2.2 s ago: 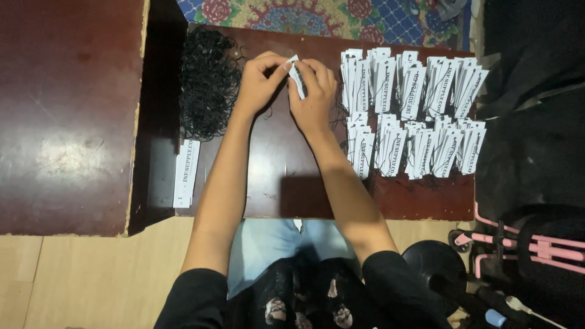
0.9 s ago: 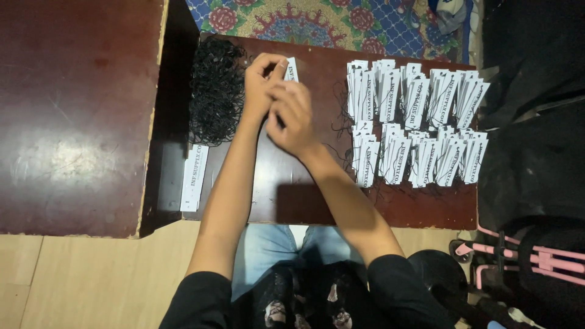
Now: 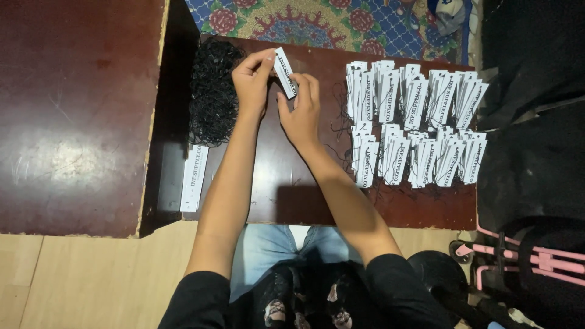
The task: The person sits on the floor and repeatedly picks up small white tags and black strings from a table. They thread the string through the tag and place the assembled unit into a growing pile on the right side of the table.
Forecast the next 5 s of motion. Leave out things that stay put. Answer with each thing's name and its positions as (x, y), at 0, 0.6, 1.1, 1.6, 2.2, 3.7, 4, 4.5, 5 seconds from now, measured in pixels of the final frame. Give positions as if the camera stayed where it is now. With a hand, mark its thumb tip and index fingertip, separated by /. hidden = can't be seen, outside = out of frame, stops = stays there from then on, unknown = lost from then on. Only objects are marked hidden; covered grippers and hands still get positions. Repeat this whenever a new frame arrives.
white printed tag: (285, 73) (293, 69) (277, 63) (282, 66) (286, 69) (380, 81) (514, 150) (575, 116) (497, 81)
thin black string: (275, 73) (295, 80) (283, 79) (289, 79) (289, 79) hidden hidden hidden hidden
left hand: (271, 56)/(274, 51) (296, 69)/(295, 72) (277, 58)/(278, 68) (283, 62)/(284, 68) (286, 65)/(288, 72) (256, 52)/(281, 60) (260, 51)/(283, 61) (267, 52)/(287, 63) (269, 53)/(287, 64)
right hand: (282, 94)/(289, 77) (295, 89)/(297, 74) (288, 90)/(286, 84) (290, 88)/(293, 79) (289, 89)/(291, 77) (367, 109)/(374, 99) (476, 171)/(491, 168) (541, 143)/(556, 136) (478, 100)/(491, 95)

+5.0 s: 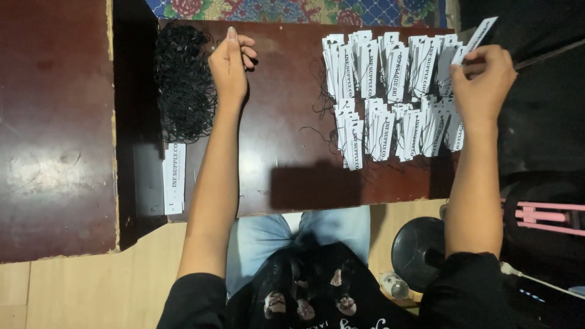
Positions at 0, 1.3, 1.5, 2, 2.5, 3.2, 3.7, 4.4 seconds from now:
thin black string: hidden hidden hidden (216, 93) (217, 93) (250, 58) (218, 67) (251, 67)
left hand: (231, 34)/(254, 45) (199, 46)/(230, 38) (158, 52)/(197, 40) (132, 57)/(175, 42) (152, 49)/(190, 43) (246, 48)/(255, 74) (216, 40)/(217, 34) (249, 48)/(262, 75)
right hand: (457, 64)/(470, 58) (407, 69)/(417, 65) (306, 100)/(315, 91) (222, 101)/(218, 94) (220, 95)/(219, 93) (264, 62)/(258, 60) (257, 70)/(252, 70) (258, 72)/(252, 69)

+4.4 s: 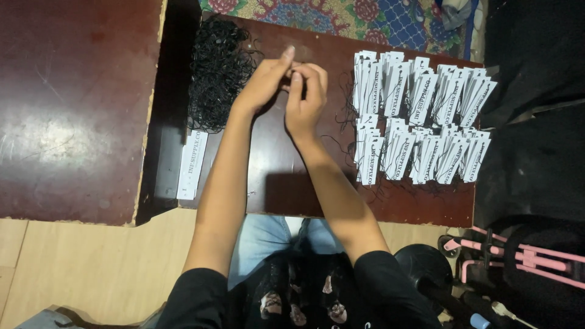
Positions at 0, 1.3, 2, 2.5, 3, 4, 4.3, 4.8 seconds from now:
white printed tag: (191, 165) (191, 165) (191, 165) (204, 156) (308, 61) (312, 62) (315, 66) (316, 68)
thin black string: (292, 69) (298, 76) (292, 100) stops
left hand: (295, 51)/(300, 78) (299, 58)/(303, 65) (306, 64)/(307, 76) (306, 63)/(308, 73) (300, 62)/(300, 71) (303, 60)/(310, 60) (303, 60)/(312, 56) (301, 60)/(313, 54)
right hand: (299, 75)/(294, 71) (246, 108)/(265, 120) (195, 172)/(198, 142) (198, 144)/(194, 133) (319, 71)/(319, 66) (315, 67)/(309, 50) stops

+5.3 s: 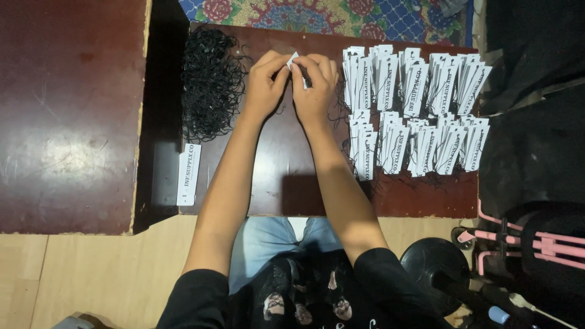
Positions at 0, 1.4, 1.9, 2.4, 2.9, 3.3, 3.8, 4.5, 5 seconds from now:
white printed tag: (297, 69) (267, 61) (270, 66) (357, 63) (363, 71) (362, 70) (358, 67) hidden hidden
thin black string: (283, 97) (258, 66) (270, 69) (359, 67) hidden hidden hidden hidden hidden
left hand: (288, 64)/(299, 56) (252, 42)/(257, 41) (242, 40)/(257, 42) stops
right hand: (294, 64)/(293, 61) (260, 83)/(266, 74) (269, 80)/(273, 73) (354, 80)/(357, 76) (357, 86)/(364, 87) (354, 84)/(361, 84) (350, 80)/(356, 79) (352, 70)/(356, 63) (350, 66)/(358, 57)

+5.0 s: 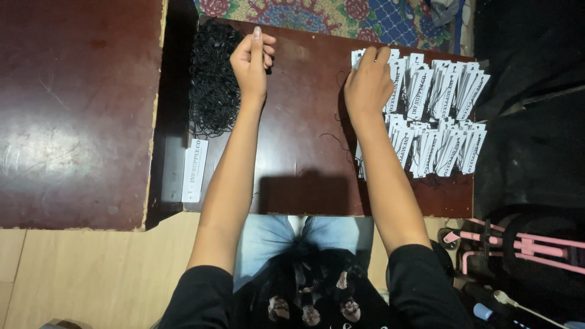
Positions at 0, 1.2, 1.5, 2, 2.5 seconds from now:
left hand: (256, 33)/(274, 43) (206, 32)/(236, 38) (208, 19)/(238, 33) (235, 22)/(247, 30) (253, 45)/(252, 51)
right hand: (358, 69)/(367, 60) (266, 85)/(261, 70) (263, 72)/(253, 50) (262, 74)/(263, 73) (266, 69)/(263, 65)

